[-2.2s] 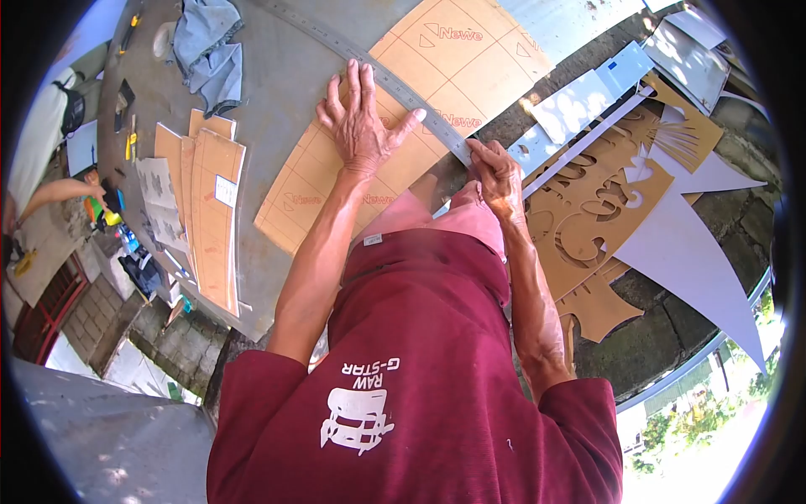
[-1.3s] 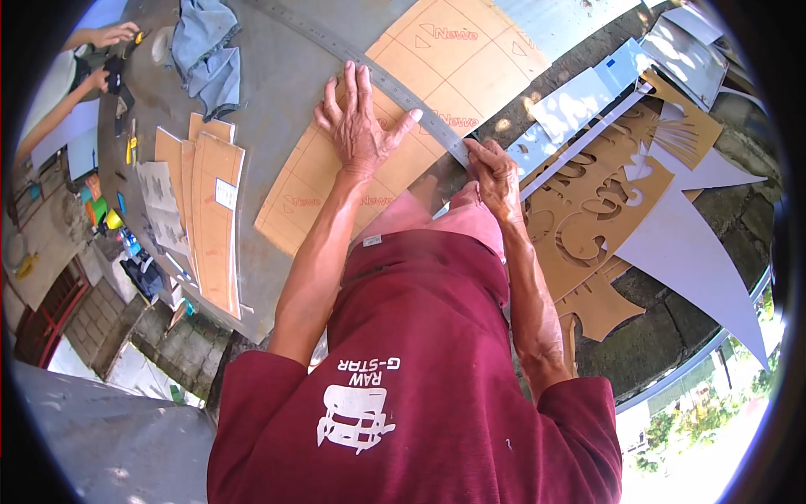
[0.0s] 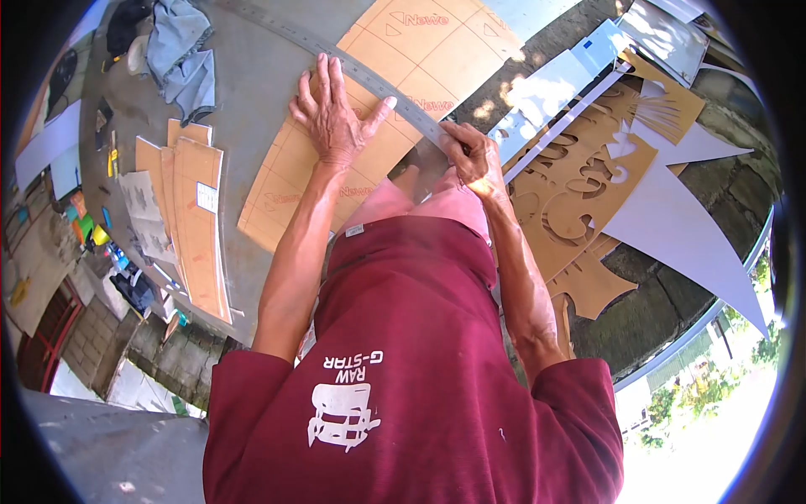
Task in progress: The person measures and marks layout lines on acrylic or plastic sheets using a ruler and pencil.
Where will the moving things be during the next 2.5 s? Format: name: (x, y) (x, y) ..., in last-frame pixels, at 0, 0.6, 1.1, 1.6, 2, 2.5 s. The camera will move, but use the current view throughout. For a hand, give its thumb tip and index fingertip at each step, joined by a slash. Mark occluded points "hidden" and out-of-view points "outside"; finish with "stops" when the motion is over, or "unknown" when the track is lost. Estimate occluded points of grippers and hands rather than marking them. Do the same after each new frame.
right hand: (448, 140)/(439, 127) (448, 138)/(440, 127) (448, 137)/(439, 126) (448, 139)/(440, 129) outside unknown

